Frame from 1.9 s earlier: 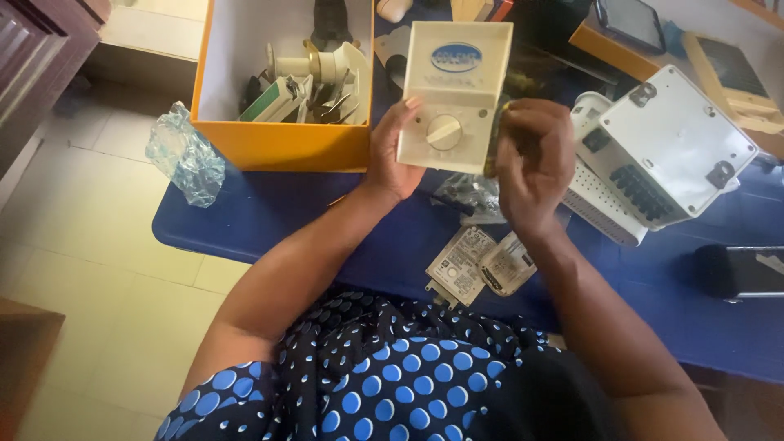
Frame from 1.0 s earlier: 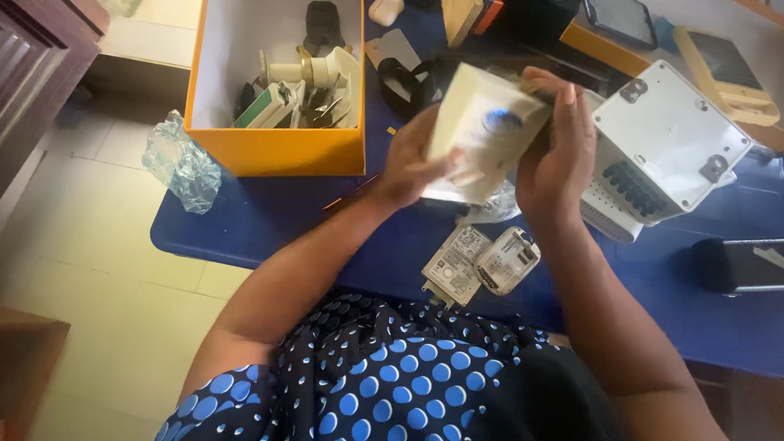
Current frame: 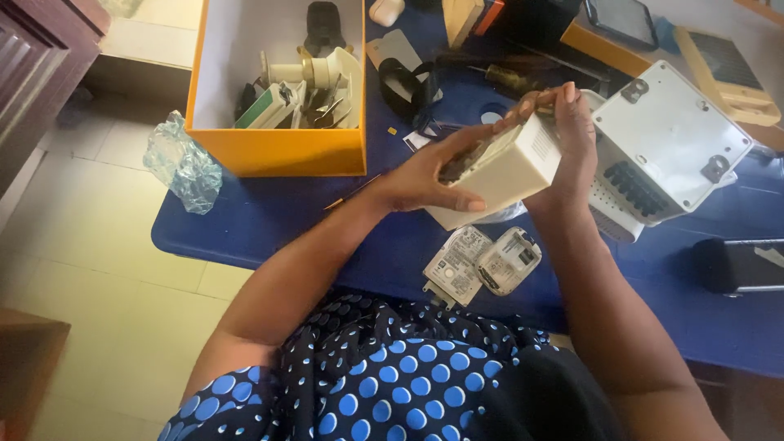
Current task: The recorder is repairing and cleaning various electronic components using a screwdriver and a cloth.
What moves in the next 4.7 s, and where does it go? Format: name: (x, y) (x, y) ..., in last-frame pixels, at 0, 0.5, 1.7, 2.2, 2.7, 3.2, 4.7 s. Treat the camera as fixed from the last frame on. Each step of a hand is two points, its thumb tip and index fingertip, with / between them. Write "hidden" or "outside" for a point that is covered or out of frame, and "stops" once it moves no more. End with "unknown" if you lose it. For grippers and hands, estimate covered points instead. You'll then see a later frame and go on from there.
white fan regulator box with knob: (500, 172) (491, 142) (458, 101) (434, 94) (456, 107) (468, 122) (429, 94)
yellow and dark patterned cloth: (546, 113) (527, 93) (494, 81) (439, 141) (463, 123) (511, 111) (438, 157)
left hand: (475, 208)/(493, 128) (482, 201)/(471, 98) (456, 136)/(434, 82) (409, 95)/(430, 86) (438, 116)/(448, 86) (435, 141)/(463, 107) (386, 99)/(431, 82)
right hand: (572, 89)/(547, 104) (540, 108)/(523, 80) (476, 125)/(468, 109) (446, 182)/(432, 171) (471, 143)/(468, 139) (513, 116)/(519, 120) (445, 177)/(439, 166)

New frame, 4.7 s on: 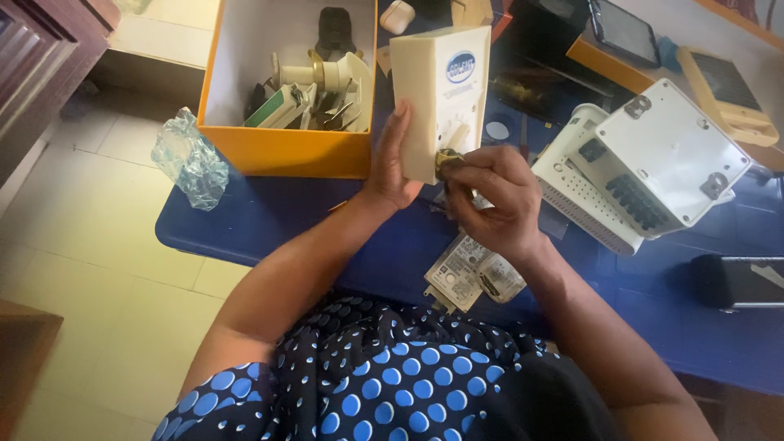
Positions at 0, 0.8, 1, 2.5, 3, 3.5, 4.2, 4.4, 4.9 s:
white fan regulator box with knob: (441, 100) (459, 110) (462, 113) (423, 87) (431, 94) (456, 114) (455, 112) (457, 115) (474, 109)
yellow and dark patterned cloth: (448, 162) (475, 138) (487, 133) (463, 160) (505, 126) (504, 112) hidden hidden hidden
left hand: (399, 103)/(443, 89) (425, 117)/(451, 105) (422, 121)/(456, 109) (375, 91)/(427, 71) (384, 96)/(432, 73) (408, 111)/(451, 97) (414, 114)/(445, 101) (422, 110)/(465, 104) (448, 124)/(460, 111)
right hand: (454, 182)/(449, 171) (476, 162)/(480, 151) (497, 148)/(498, 141) (471, 167)/(471, 166) (513, 133)/(518, 125) (493, 135)/(497, 126) (486, 135)/(481, 131) (487, 137)/(478, 135) (479, 150)/(467, 153)

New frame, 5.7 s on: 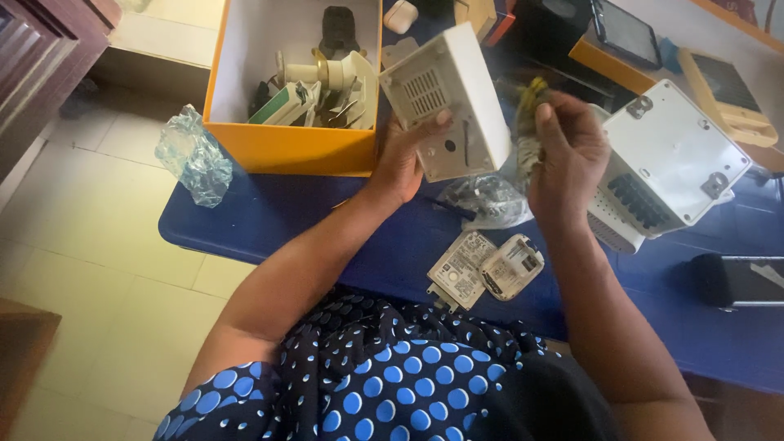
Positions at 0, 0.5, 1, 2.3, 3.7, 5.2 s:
white fan regulator box with knob: (446, 104) (450, 111) (471, 125) (475, 120) (478, 111) (238, 5)
yellow and dark patterned cloth: (529, 120) (505, 111) (521, 131) (490, 126) (512, 136) (374, 2)
left hand: (445, 124)/(441, 97) (462, 125)/(440, 86) (475, 143)/(449, 104) (473, 153)/(449, 112) (476, 147)/(439, 102) (313, 43)/(289, 3)
right hand: (546, 113)/(545, 107) (504, 128)/(502, 117) (523, 120)/(521, 107) (497, 138)/(492, 129) (506, 141)/(511, 144) (341, 25)/outside

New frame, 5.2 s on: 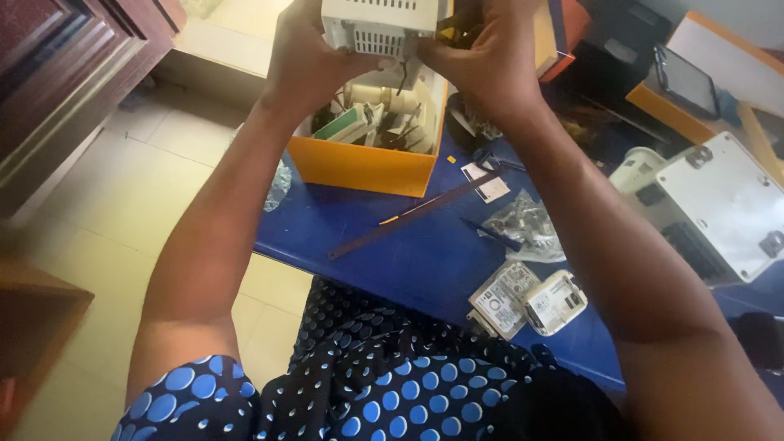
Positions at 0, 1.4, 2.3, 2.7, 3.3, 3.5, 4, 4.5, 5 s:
white fan regulator box with knob: (380, 25) (354, 31) (366, 14) (370, 26) (370, 52) stops
yellow and dark patterned cloth: (456, 27) hidden (400, 50) (402, 57) (432, 126) (450, 166) (554, 403) hidden hidden
left hand: (388, 59)/(373, 21) (363, 36)/(340, 20) (383, 10)/outside (375, 17)/outside (383, 42)/(347, 39) (430, 89)/(423, 51) (534, 134)/(543, 153) (560, 164)/(544, 170) (537, 144)/(535, 130)
right hand: (420, 45)/(432, 5) (387, 30)/(390, 27) (382, 19)/outside (365, 12)/outside (404, 51)/(374, 2) (442, 80)/(419, 48) outside/(504, 434) outside (534, 350)/(514, 353)

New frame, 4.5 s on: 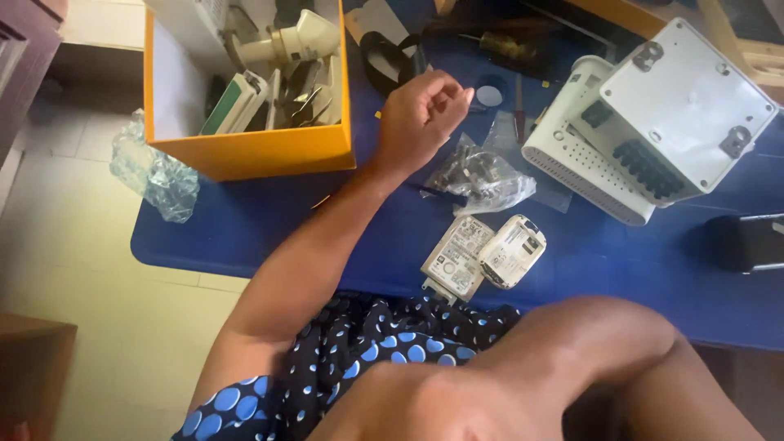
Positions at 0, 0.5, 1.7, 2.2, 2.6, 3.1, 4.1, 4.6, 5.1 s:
yellow and dark patterned cloth: hidden hidden (467, 168) (449, 184) (454, 176) (501, 147) (490, 116) (461, 121) (474, 120)
small blue screwdriver: (442, 195) (442, 195) (442, 195) (434, 192) (430, 173) (468, 107) (466, 113) (457, 93) (463, 97)
left hand: (470, 96)/(459, 106) (445, 78)/(439, 63) (429, 74)/(426, 56) (435, 77)/(434, 63) (434, 77)/(433, 61) (424, 74)/(435, 64) (470, 101)/(465, 106) (462, 86)/(458, 91) (463, 93)/(468, 93)
right hand: outside (399, 325)/(400, 325) (435, 186)/(438, 170) (435, 198)/(433, 182) (431, 191)/(433, 166) (472, 116)/(483, 99) (486, 116)/(508, 94) (465, 123)/(473, 115) (487, 111)/(492, 109)

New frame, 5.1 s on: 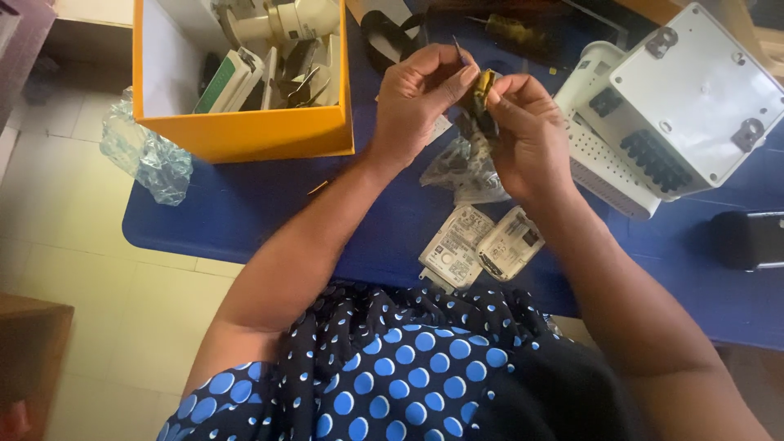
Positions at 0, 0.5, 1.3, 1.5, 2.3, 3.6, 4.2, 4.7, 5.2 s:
yellow and dark patterned cloth: (480, 103) (477, 111) (484, 108) (479, 115) (492, 92) (517, 77) (533, 71) (528, 71) (492, 99)
small blue screwdriver: (469, 76) (459, 64) (450, 54) (450, 53) (467, 50) (481, 90) (494, 86) (481, 73) (477, 81)
left hand: (469, 73)/(474, 74) (457, 60)/(466, 55) (446, 53)/(456, 44) (443, 50)/(455, 42) (468, 75)/(476, 56) (482, 105)/(492, 61) (491, 113)/(495, 72) (478, 91)/(486, 49) (480, 92)/(490, 54)
right hand: (494, 93)/(498, 90) (487, 99)/(493, 94) (492, 93)/(494, 94) (487, 97)/(491, 96) (501, 91)/(518, 81) (532, 68)/(540, 69) (540, 62)/(551, 56) (549, 58)/(548, 54) (498, 84)/(501, 76)

